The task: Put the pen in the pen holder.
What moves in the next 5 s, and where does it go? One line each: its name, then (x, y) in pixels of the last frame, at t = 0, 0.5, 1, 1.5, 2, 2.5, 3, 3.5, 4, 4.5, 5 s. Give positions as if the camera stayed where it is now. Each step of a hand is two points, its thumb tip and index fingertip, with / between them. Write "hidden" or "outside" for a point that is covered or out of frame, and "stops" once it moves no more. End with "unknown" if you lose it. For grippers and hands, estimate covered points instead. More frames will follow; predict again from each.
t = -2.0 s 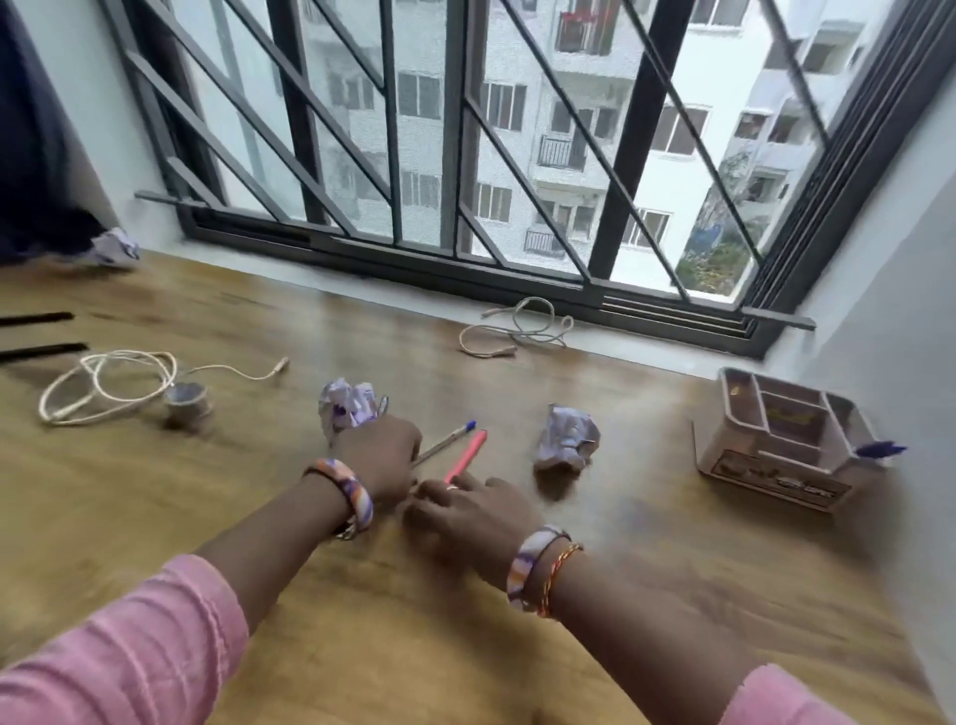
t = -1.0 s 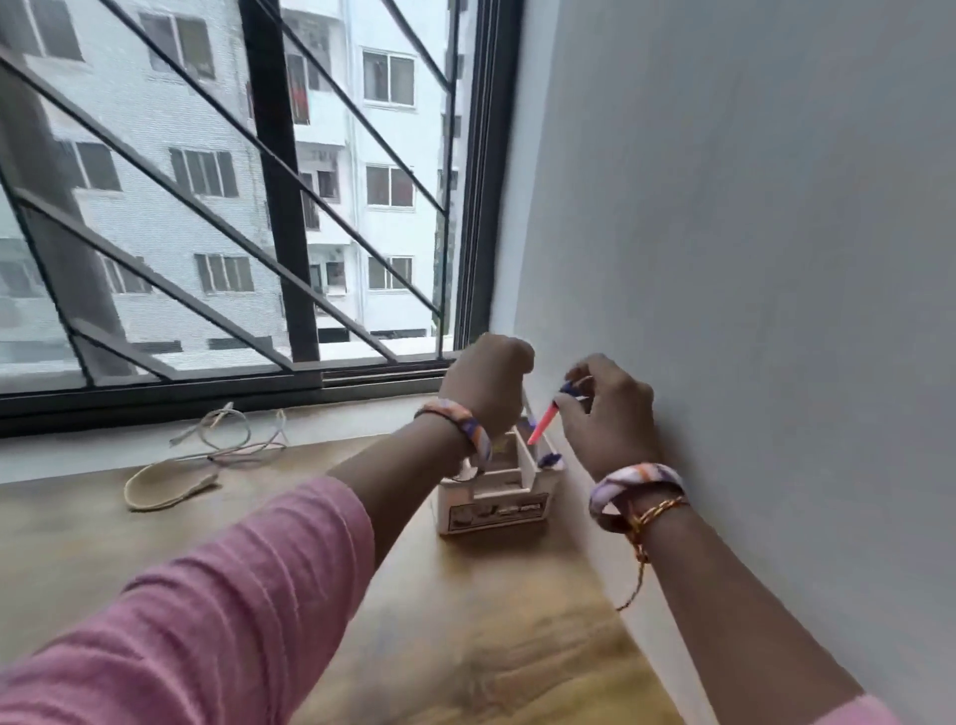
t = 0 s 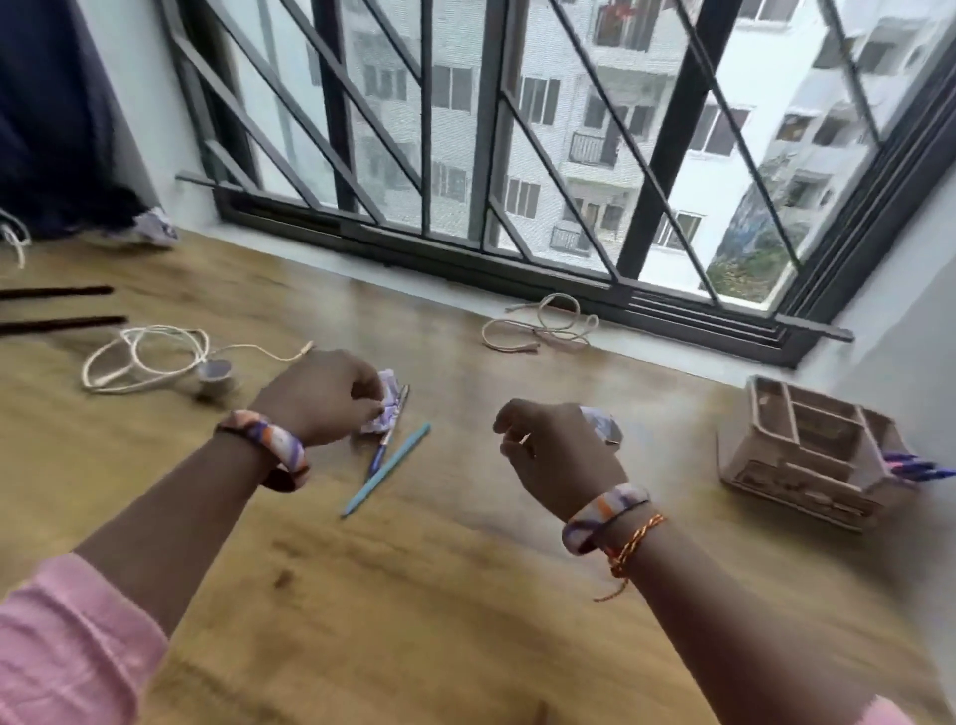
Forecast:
grey pen with blue cap: (388, 431) (401, 417) (472, 436) (878, 358) hidden hidden hidden hidden hidden hidden hidden
light blue pen: (385, 469) (400, 452) (637, 428) outside hidden hidden hidden hidden hidden hidden hidden
black pen: (54, 292) (54, 292) (54, 292) (54, 292) (54, 292) (54, 292) (54, 292) (54, 292) (50, 298) (129, 190) (537, 226)
black pen: (60, 323) (60, 323) (60, 323) (60, 323) (60, 323) (60, 323) (60, 323) (60, 323) (46, 327) (135, 217) (580, 233)
left hand: (377, 406)/(381, 404) (380, 452)/(368, 460) (469, 402)/(467, 407) (890, 322)/(890, 321) (899, 374)/(933, 354) (539, 323)/(545, 322) outside outside (5, 293)/(17, 291) (106, 160)/(103, 123) (543, 198)/(553, 169)
right hand: (504, 438)/(489, 426) (366, 536)/(347, 524) (514, 476)/(499, 474) outside outside (612, 326)/(598, 318) (90, 300)/(73, 292) (8, 326)/outside (12, 325)/outside (120, 212)/(99, 195) (571, 226)/(567, 205)

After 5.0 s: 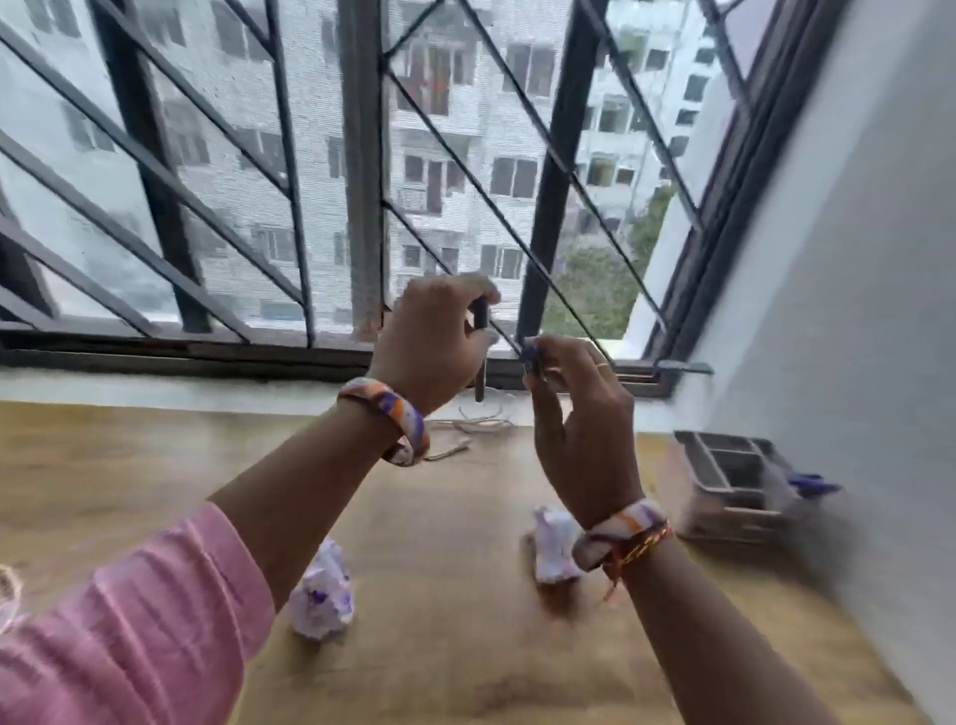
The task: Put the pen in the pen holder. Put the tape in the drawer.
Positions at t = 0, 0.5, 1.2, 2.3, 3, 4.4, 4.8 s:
black pen: (480, 351) (800, 415) hidden hidden hidden hidden hidden
black pen: (532, 357) (854, 416) hidden hidden hidden hidden hidden
left hand: (492, 332)/(495, 301) (818, 391)/(835, 375) (814, 438)/(817, 405) outside outside outside outside
right hand: (538, 364)/(529, 345) (888, 409)/(908, 382) (833, 450)/(846, 405) outside outside outside outside

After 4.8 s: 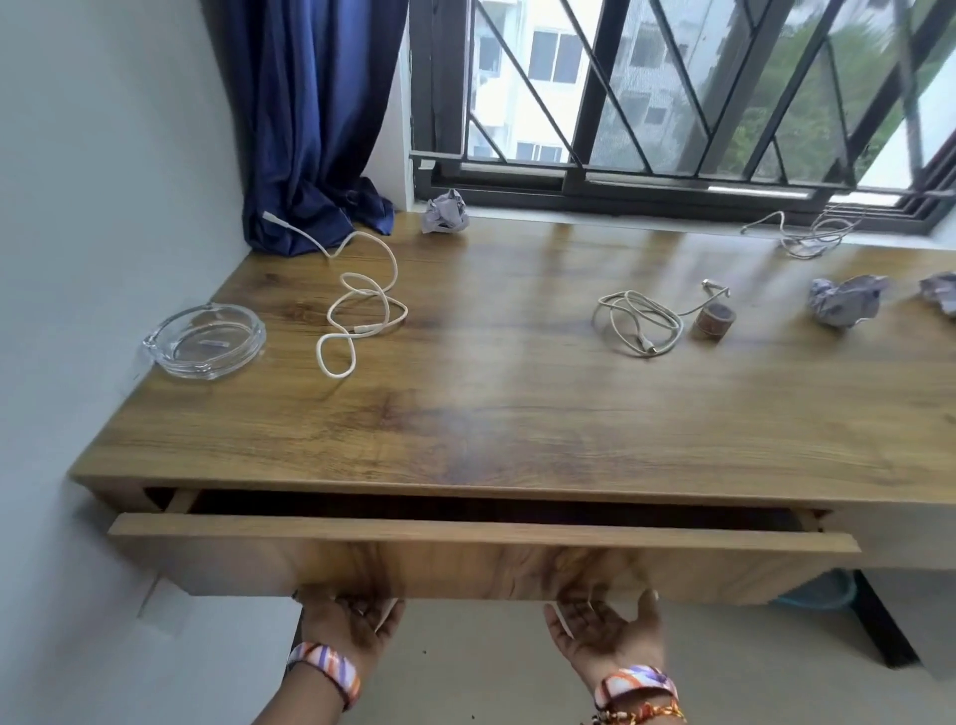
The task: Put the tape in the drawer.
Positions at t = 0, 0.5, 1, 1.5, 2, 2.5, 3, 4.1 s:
wooden drawer: (481, 553) (475, 655) outside outside outside outside outside outside
left hand: (315, 574)/(370, 559) (536, 695)/(513, 601) outside outside outside outside outside outside
right hand: (645, 580)/(591, 577) (621, 705)/(653, 598) outside outside outside outside outside outside

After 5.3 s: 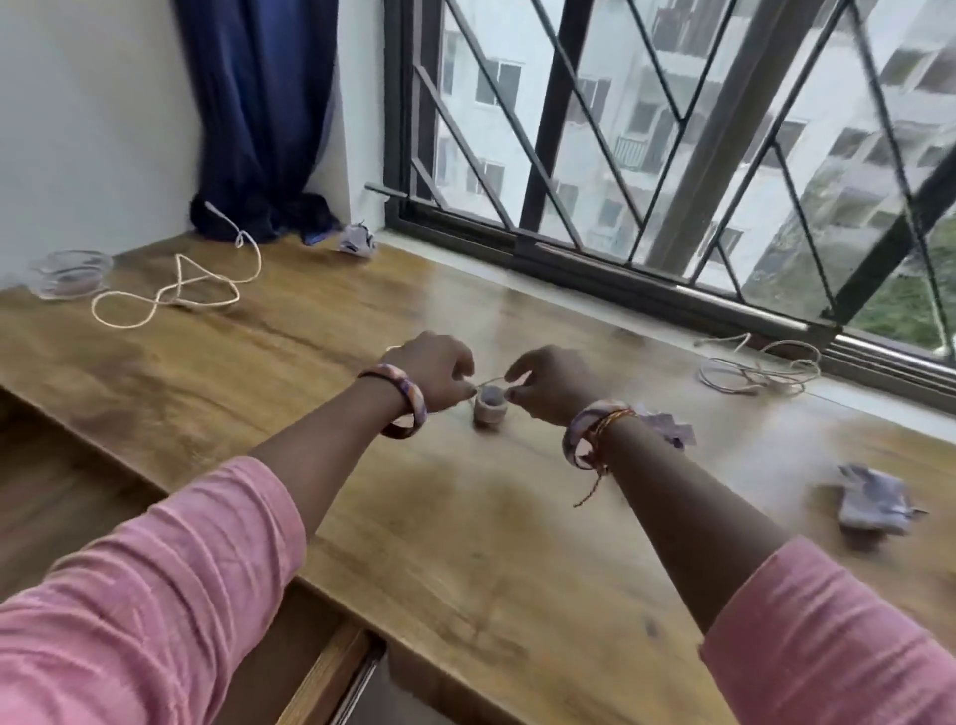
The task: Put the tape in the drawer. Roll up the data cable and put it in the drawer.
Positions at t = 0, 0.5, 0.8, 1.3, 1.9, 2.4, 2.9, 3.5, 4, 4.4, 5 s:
small roll of brown tape: (490, 405) (452, 442) (308, 498) outside outside hidden hidden hidden hidden hidden hidden
white data cable: (485, 378) (485, 378) (485, 378) (485, 378) (485, 378) (485, 378) (433, 379) (367, 279) (435, 333) (481, 248) (430, 158)
left hand: (473, 386)/(470, 377) (442, 419)/(436, 440) (293, 496)/(305, 490) outside outside (238, 541)/(247, 511) (450, 373)/(436, 354) (286, 226)/(322, 219) (384, 188)/(393, 186) (456, 175)/(389, 128) outside
right hand: (498, 391)/(500, 387) (472, 451)/(460, 445) (352, 493)/(320, 488) outside outside (286, 571)/(271, 558) (491, 404)/(481, 359) (601, 301)/(587, 296) (541, 269)/(545, 274) (504, 104)/(486, 117) (505, 218)/(491, 232)

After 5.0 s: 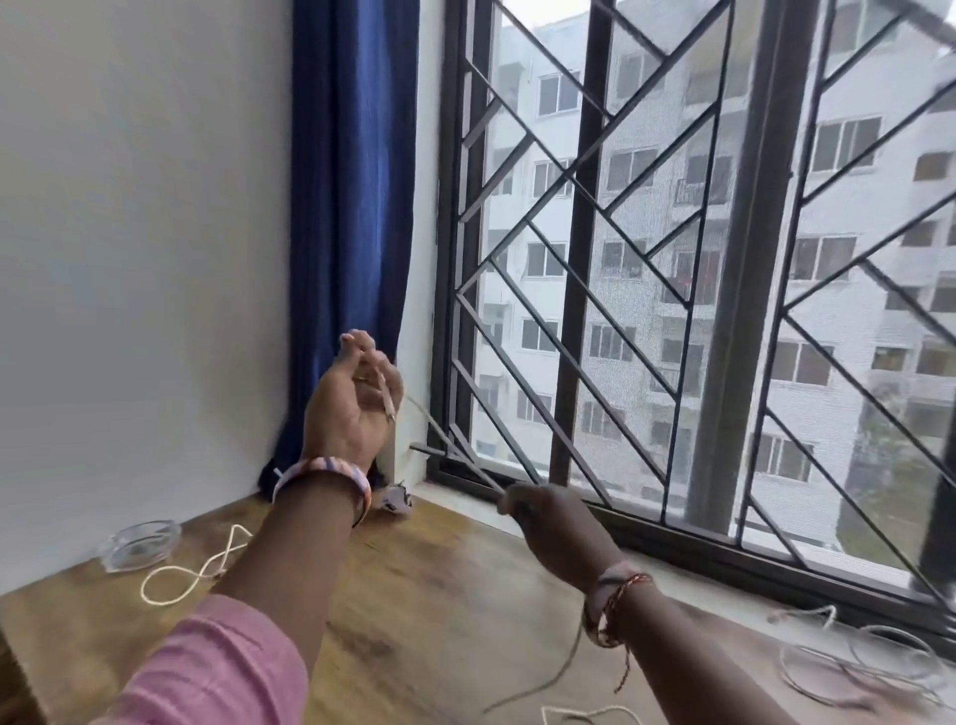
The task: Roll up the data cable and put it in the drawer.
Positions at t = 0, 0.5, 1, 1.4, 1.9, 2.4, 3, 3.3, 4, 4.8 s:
white data cable: (451, 445) (455, 429) (468, 424) (490, 394) (466, 350) (498, 388) (498, 365) (511, 445) (513, 397) (506, 413)
left hand: (366, 337)/(364, 335) (458, 387)/(471, 427) (459, 352)/(458, 369) (490, 336)/(517, 370) (484, 341)/(469, 354) (508, 340)/(525, 369) (531, 370)/(520, 375) (538, 423)/(535, 462) (496, 350)/(501, 365) (528, 396)/(533, 427)
right hand: (510, 505)/(498, 519) (510, 411)/(516, 444) (485, 451)/(483, 460) (527, 377)/(525, 411) (506, 435)/(498, 441) (531, 371)/(533, 412) (508, 425)/(507, 446) (549, 426)/(554, 423) (552, 401)/(548, 381) (527, 390)/(534, 400)

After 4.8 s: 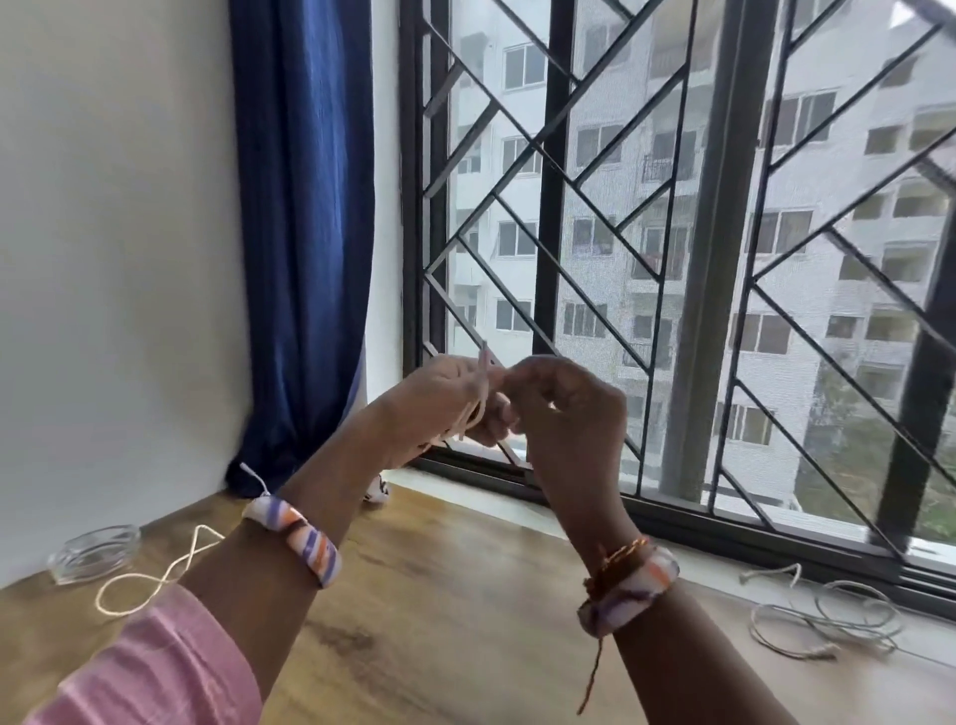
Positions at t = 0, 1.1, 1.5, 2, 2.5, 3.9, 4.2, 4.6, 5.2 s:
white data cable: (476, 396) (500, 432) (499, 441) (510, 412) (510, 413) (486, 446) (476, 439) (495, 443) (449, 401)
left hand: (499, 378)/(506, 409) (504, 400)/(491, 435) (521, 394)/(518, 426) (530, 396)/(524, 421) (512, 378)/(506, 362) (471, 393)/(485, 436) (454, 389)/(490, 405) (491, 426)/(473, 429) (441, 399)/(452, 420)
right hand: (498, 371)/(505, 381) (497, 407)/(493, 402) (523, 384)/(506, 392) (517, 358)/(521, 355) (510, 330)/(513, 335) (500, 439)/(504, 432) (460, 459)/(453, 419) (541, 391)/(525, 417) (510, 409)/(503, 406)

